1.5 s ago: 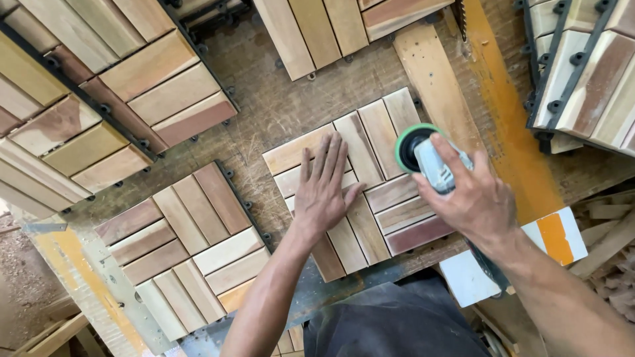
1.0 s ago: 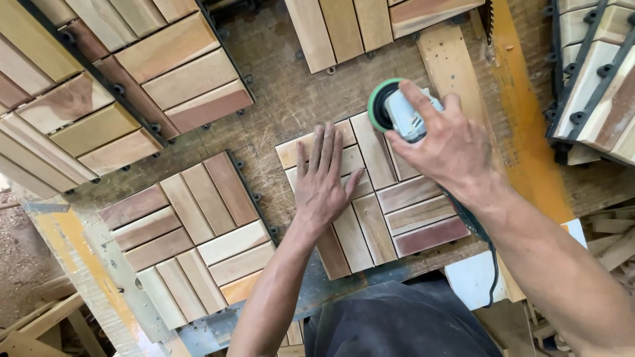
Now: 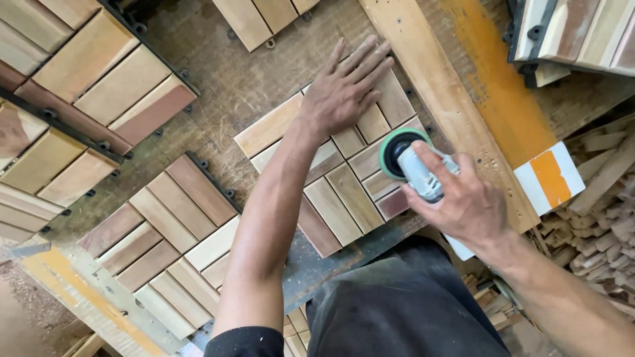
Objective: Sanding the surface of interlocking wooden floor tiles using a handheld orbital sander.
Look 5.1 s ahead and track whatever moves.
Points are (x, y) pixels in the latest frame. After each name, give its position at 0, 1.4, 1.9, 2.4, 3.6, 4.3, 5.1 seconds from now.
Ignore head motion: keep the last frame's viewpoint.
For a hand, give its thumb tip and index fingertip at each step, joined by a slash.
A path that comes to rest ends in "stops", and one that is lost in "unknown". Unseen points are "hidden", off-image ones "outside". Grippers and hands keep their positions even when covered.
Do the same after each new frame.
handheld sander with green pad: (419, 171) (395, 195) (422, 157) (384, 192) (446, 147) (461, 199) (426, 197)
left hand: (384, 93)/(394, 60) (380, 105)/(389, 74) (347, 105)/(345, 72) (340, 102)/(341, 74) (346, 107)/(340, 76) (346, 107)/(340, 76) (328, 170)/(312, 133)
right hand: (403, 195)/(420, 144) (373, 219)/(389, 174) (400, 184)/(443, 136) (369, 223)/(398, 169) (424, 166)/(456, 115) (439, 217)/(469, 169) (412, 218)/(424, 167)

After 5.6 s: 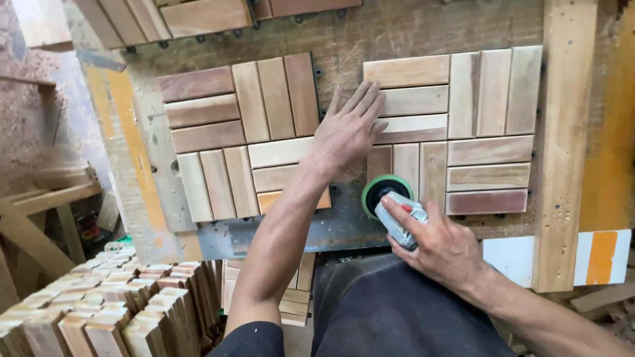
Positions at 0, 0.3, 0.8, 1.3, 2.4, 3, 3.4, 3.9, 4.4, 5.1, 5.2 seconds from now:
handheld sander with green pad: (400, 215) (397, 159) (424, 174) (461, 218) (439, 63) (403, 69) (394, 73) (516, 63) (568, 126) (564, 78) (553, 71)
left hand: (388, 125)/(384, 95) (360, 109)/(354, 78) (372, 111)/(367, 81) (407, 131)/(397, 85) (446, 215)/(457, 179) (443, 220)/(450, 186) (445, 217)/(450, 186) (435, 134)/(412, 87) (462, 88)/(457, 39) (447, 171)/(458, 123) (435, 157)/(437, 109)
right hand: (390, 239)/(384, 200) (384, 185)/(388, 138) (413, 198)/(421, 151) (447, 248)/(458, 203) (414, 76)/(440, 19) (382, 87)/(399, 31) (374, 92)/(389, 40) (489, 63)/(529, 9) (541, 131)/(585, 87) (538, 81)/(582, 32) (526, 74)/(566, 29)

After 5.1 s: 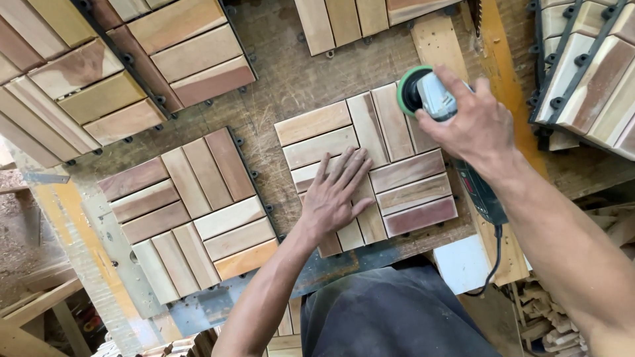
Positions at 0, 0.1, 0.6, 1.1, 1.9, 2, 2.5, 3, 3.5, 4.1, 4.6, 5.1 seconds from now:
handheld sander with green pad: (439, 104) (427, 101) (374, 217) (486, 226) (459, 247) (454, 251) (450, 248) (399, 301) (425, 252) (575, 225) outside outside
pale wooden tile with purple slat: (367, 169) (366, 171) (357, 178) (369, 177) (372, 186) (372, 184) (352, 172) (373, 182) (366, 173) (374, 171) (489, 158) outside
left hand: (376, 201)/(371, 158) (363, 190)/(351, 149) (304, 189)/(291, 165) (348, 254)/(301, 215) (311, 222)/(305, 211) (311, 217)/(307, 205) (297, 205)/(299, 194) (303, 202)/(333, 193) (296, 203)/(318, 189) (326, 223)/(319, 195) (381, 220)/(380, 182) (584, 156)/(576, 132)
right hand: (418, 112)/(439, 65) (405, 109)/(426, 65) (367, 240)/(360, 203) (466, 240)/(493, 197) (444, 271)/(463, 224) (438, 276)/(456, 231) (434, 276)/(451, 227) (388, 330)/(378, 290) (412, 289)/(406, 228) (546, 250)/(590, 184) (608, 333)/outside outside

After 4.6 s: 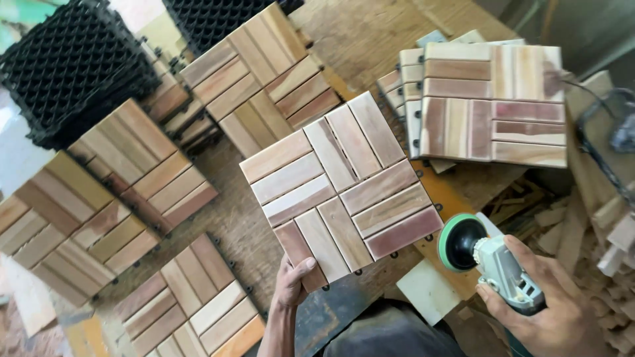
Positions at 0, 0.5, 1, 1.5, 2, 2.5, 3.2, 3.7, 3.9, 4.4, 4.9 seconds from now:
handheld sander with green pad: (501, 270) (606, 295) outside (587, 179) (614, 175) (575, 171) (435, 214) (386, 229) (360, 233) (379, 225) (410, 192)
pale wooden tile with purple slat: (338, 192) (521, 131) (527, 104) (537, 95) (536, 84) (519, 86) hidden hidden hidden (387, 166) (387, 166)
wooden tile with orange slat: (189, 309) (189, 309) (189, 309) (189, 309) (189, 309) (189, 309) (244, 235) (262, 252) (271, 254) (298, 238) (305, 239)
left hand: (312, 260)/(315, 235) (434, 172)/(430, 158) (448, 132)/(426, 130) (483, 168)/(471, 139) (516, 158)/(516, 121) (475, 122)/(453, 90) (252, 278)/(224, 285) (257, 266)/(221, 281) (273, 269)/(232, 289) (316, 254)/(265, 252) (389, 255)/(376, 223)
right hand: (486, 290)/(510, 238) (575, 305)/(631, 266) (600, 194)/outside (563, 186)/(616, 144) (592, 185)/outside (555, 182)/(595, 139) (428, 236)/(433, 190) (379, 250)/(382, 203) (351, 248)/(351, 202) (367, 234)/(368, 190) (392, 180)/(414, 157)

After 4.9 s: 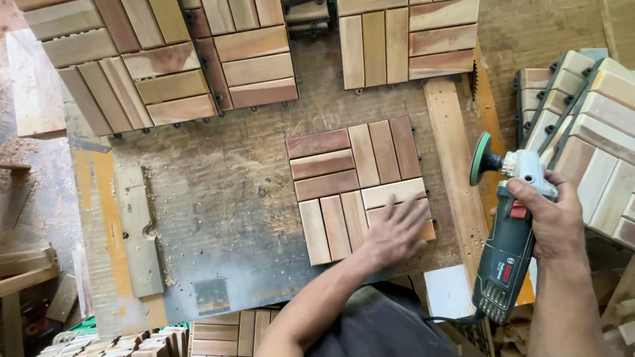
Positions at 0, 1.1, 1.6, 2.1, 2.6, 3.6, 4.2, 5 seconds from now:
handheld sander with green pad: (516, 203) (403, 173) (419, 200) (423, 217) (412, 228) (443, 218) (407, 226) (437, 201)
wooden tile with orange slat: (360, 189) (319, 188) (325, 164) (344, 161) (344, 170) (352, 170) stops
left hand: (431, 245)/(431, 209) (317, 168)/(279, 151) (338, 146)/(317, 115) (365, 141)/(355, 110) (352, 145)/(331, 113) (351, 158)/(340, 125) stops
right hand: (512, 183)/(540, 171) (400, 194)/(413, 157) (416, 227)/(439, 186) (417, 245)/(437, 202) (406, 253)/(425, 212) (432, 241)/(459, 206) (400, 253)/(421, 211) (423, 220)/(455, 190)

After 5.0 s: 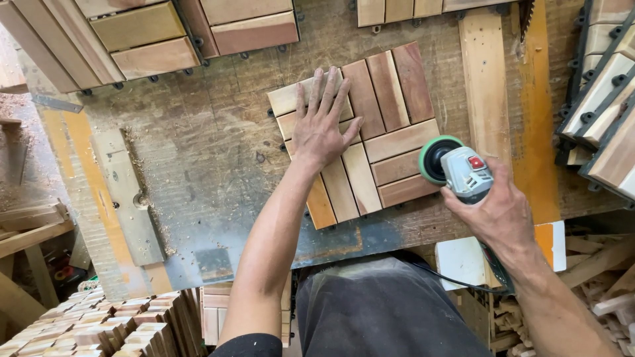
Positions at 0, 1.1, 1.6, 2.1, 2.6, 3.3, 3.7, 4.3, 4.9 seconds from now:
handheld sander with green pad: (462, 174) (429, 157) (442, 131) (403, 142) (457, 116) (402, 159) (467, 143) (424, 184) (418, 178)
left hand: (362, 118)/(349, 78) (352, 112)/(341, 82) (329, 126)/(300, 97) (326, 124)/(300, 98) (323, 125)/(298, 96) (326, 123)/(300, 97) (328, 120)/(303, 91) (331, 115)/(307, 85) (330, 115)/(307, 86)
right hand: (444, 196)/(485, 161) (416, 178)/(450, 143) (424, 153)/(468, 118) (391, 167)/(426, 125) (436, 137)/(484, 108) (388, 180)/(422, 145) (449, 159)/(492, 135) (414, 206)/(445, 172) (407, 199)/(440, 167)

